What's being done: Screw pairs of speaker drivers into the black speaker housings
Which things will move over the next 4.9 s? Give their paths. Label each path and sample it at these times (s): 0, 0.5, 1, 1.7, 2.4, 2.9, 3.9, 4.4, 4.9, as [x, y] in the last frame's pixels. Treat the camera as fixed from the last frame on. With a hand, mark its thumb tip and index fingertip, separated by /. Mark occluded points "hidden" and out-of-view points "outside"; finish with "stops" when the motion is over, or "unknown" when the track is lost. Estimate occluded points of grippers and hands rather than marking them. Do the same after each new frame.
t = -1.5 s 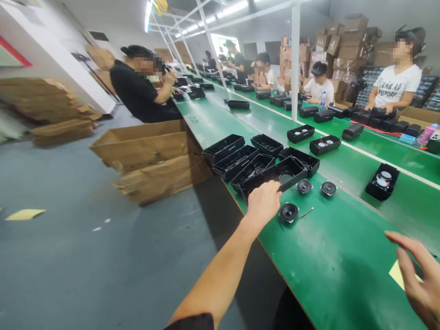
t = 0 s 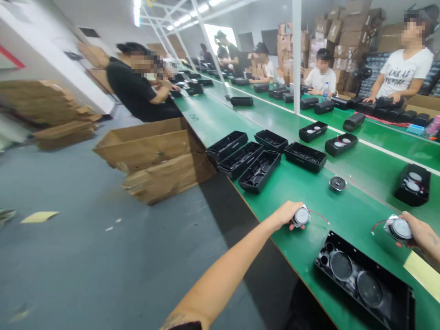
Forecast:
round speaker driver with red wire: [300, 216] [296, 215] [309, 217] [346, 264] [343, 263] [343, 265] [344, 265] [347, 260] [373, 291]
round speaker driver with red wire: [399, 229] [393, 240] [411, 240] [374, 282] [373, 286] [374, 288] [374, 289] [389, 306] [389, 306]
left hand: [309, 218]/[304, 218] [299, 206]/[292, 205] [308, 223]/[312, 207] [338, 271]/[346, 261] [337, 270]/[341, 254] [341, 276]/[341, 256] [337, 279]/[344, 253] [344, 300]/[350, 242] [380, 309]/[380, 277]
right hand: [397, 210]/[389, 225] [392, 230]/[400, 232] [415, 242]/[415, 229] [373, 290]/[377, 274] [380, 297]/[377, 277] stops

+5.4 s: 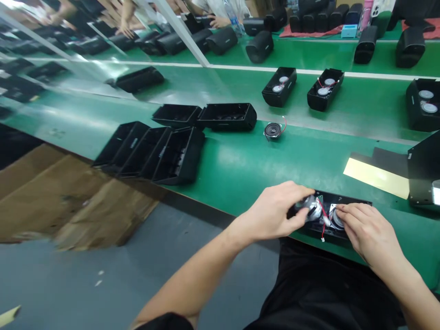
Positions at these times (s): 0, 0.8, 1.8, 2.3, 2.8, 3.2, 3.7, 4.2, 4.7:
round speaker driver with red wire: [311, 208] [316, 222] [326, 227] [324, 224] [322, 224] [322, 227] stops
left hand: [306, 207]/[314, 198] [309, 207]/[325, 206] [317, 238]/[333, 208] [332, 254]/[331, 212] [331, 255]/[329, 211] [333, 252]/[330, 214] [338, 251]/[328, 212] [342, 249]/[331, 215] [341, 245]/[332, 215]
right hand: [344, 217]/[336, 214] [339, 233]/[337, 238] [356, 241]/[355, 246] [361, 242]/[359, 245] [356, 238]/[355, 242] [352, 235]/[352, 239] [348, 235]/[347, 236] stops

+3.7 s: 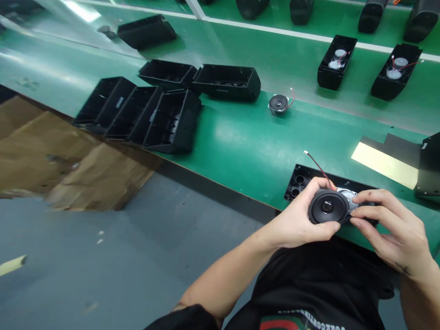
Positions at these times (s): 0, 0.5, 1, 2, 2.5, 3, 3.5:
round speaker driver with red wire: [329, 209] [331, 210] [331, 210] [303, 185] [318, 190] [317, 193] [316, 193]
left hand: [343, 232]/[334, 194] [348, 230]/[337, 197] [346, 227]/[338, 197] [305, 173]/[316, 173] [315, 196]/[323, 189] [311, 201]/[317, 194] [312, 201]/[317, 193]
right hand: [354, 218]/[354, 219] [355, 218]/[353, 217] [354, 218]/[353, 216] [357, 199]/[355, 196] [345, 200]/[342, 195] stops

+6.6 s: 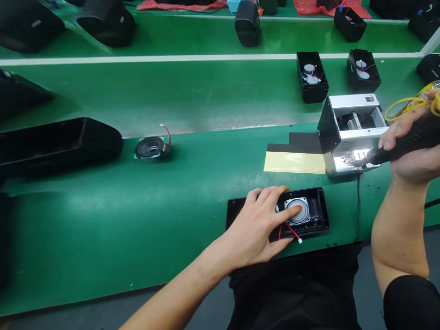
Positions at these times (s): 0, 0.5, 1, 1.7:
black electric screwdriver with yellow cord: [411, 140] [374, 155] [331, 172] [332, 147]
left hand: [287, 232]/[298, 210] [294, 235]/[307, 206] stops

